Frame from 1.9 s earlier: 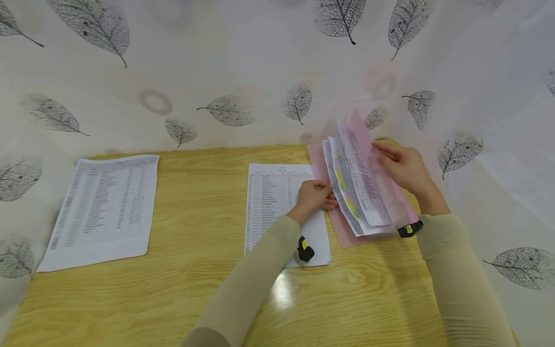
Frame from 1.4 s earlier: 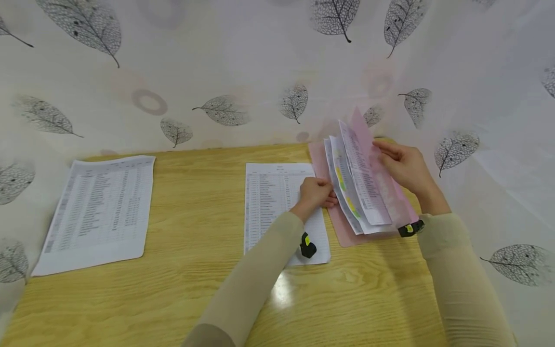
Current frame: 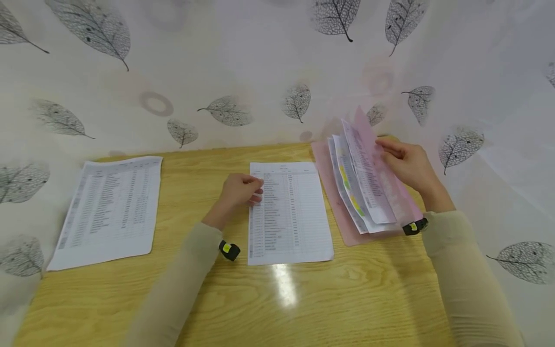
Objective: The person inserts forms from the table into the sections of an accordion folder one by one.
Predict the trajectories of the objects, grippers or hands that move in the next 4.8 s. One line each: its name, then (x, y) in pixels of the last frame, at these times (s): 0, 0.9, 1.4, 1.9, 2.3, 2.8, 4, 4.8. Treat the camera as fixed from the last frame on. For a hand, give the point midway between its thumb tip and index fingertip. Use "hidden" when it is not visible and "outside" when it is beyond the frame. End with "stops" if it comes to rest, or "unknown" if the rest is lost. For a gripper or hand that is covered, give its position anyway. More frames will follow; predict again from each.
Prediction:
white printed form: (288, 211) (288, 211) (288, 211) (288, 211) (288, 211) (288, 211) (275, 211) (272, 213)
left hand: (262, 183) (244, 192) (247, 195) (249, 196) (248, 192) (247, 175) (247, 176) (241, 178)

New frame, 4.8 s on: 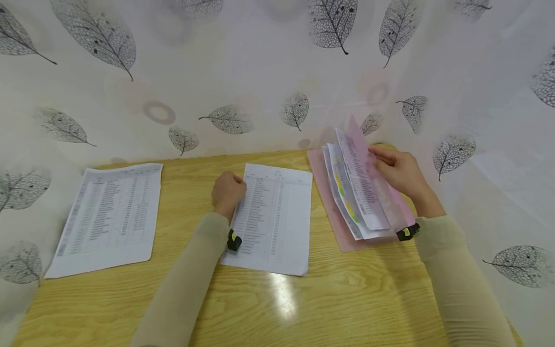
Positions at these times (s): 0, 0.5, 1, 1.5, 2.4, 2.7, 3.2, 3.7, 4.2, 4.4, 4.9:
white printed form: (272, 217) (267, 222) (274, 216) (280, 206) (285, 202) (292, 200) (300, 198) stops
left hand: (241, 184) (241, 182) (242, 182) (243, 174) (248, 171) (255, 169) (261, 170) stops

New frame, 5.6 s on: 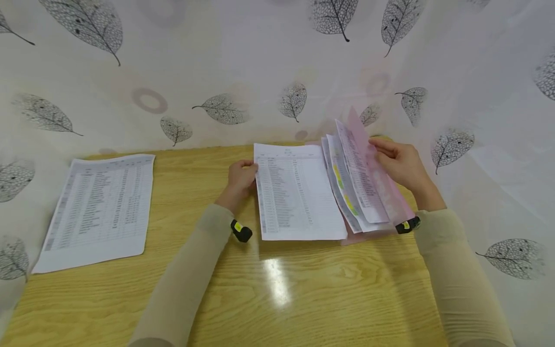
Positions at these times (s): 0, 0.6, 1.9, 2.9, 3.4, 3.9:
white printed form: (297, 192) (295, 195) (316, 198) (317, 190) (320, 191) (323, 193)
left hand: (256, 164) (257, 164) (284, 171) (290, 181) (299, 180) (311, 183)

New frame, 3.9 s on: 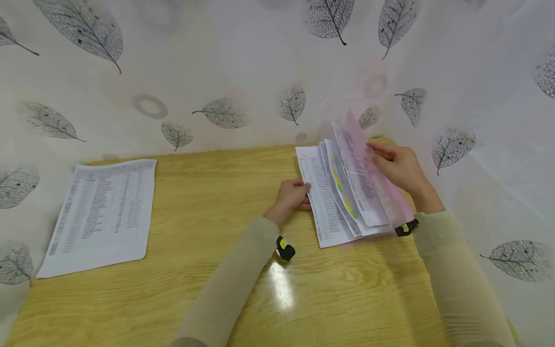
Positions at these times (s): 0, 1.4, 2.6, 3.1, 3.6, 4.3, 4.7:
left hand: (311, 186) (318, 188) (328, 187) (326, 187) (307, 188) (227, 189) (165, 196)

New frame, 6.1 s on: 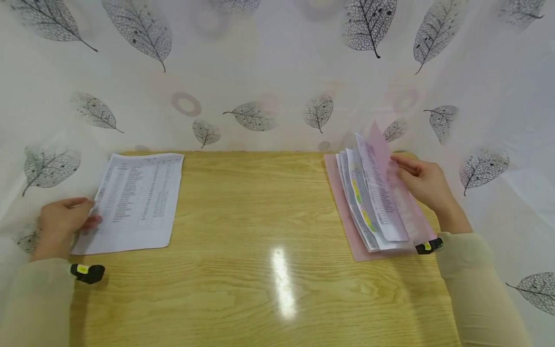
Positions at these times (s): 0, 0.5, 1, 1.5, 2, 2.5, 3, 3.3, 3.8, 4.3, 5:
white printed form: (134, 201) (145, 202) (153, 202) (165, 201) (201, 202) (252, 200) (288, 200) (297, 198) (300, 194) (300, 189) (308, 190)
left hand: (80, 203) (96, 207) (106, 203) (125, 200) (168, 195) (220, 191) (256, 189) (267, 190) (268, 189) (268, 185) (276, 185)

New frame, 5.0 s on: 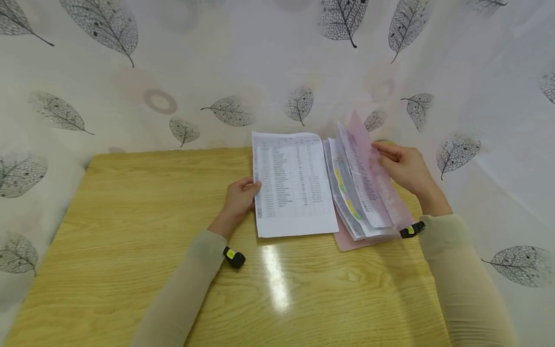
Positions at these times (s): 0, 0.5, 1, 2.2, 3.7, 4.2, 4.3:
white printed form: (292, 184) (294, 182) (296, 185) (297, 182) (299, 177) (306, 184) (308, 187)
left hand: (260, 181) (261, 180) (264, 182) (266, 175) (266, 170) (282, 184) (282, 187)

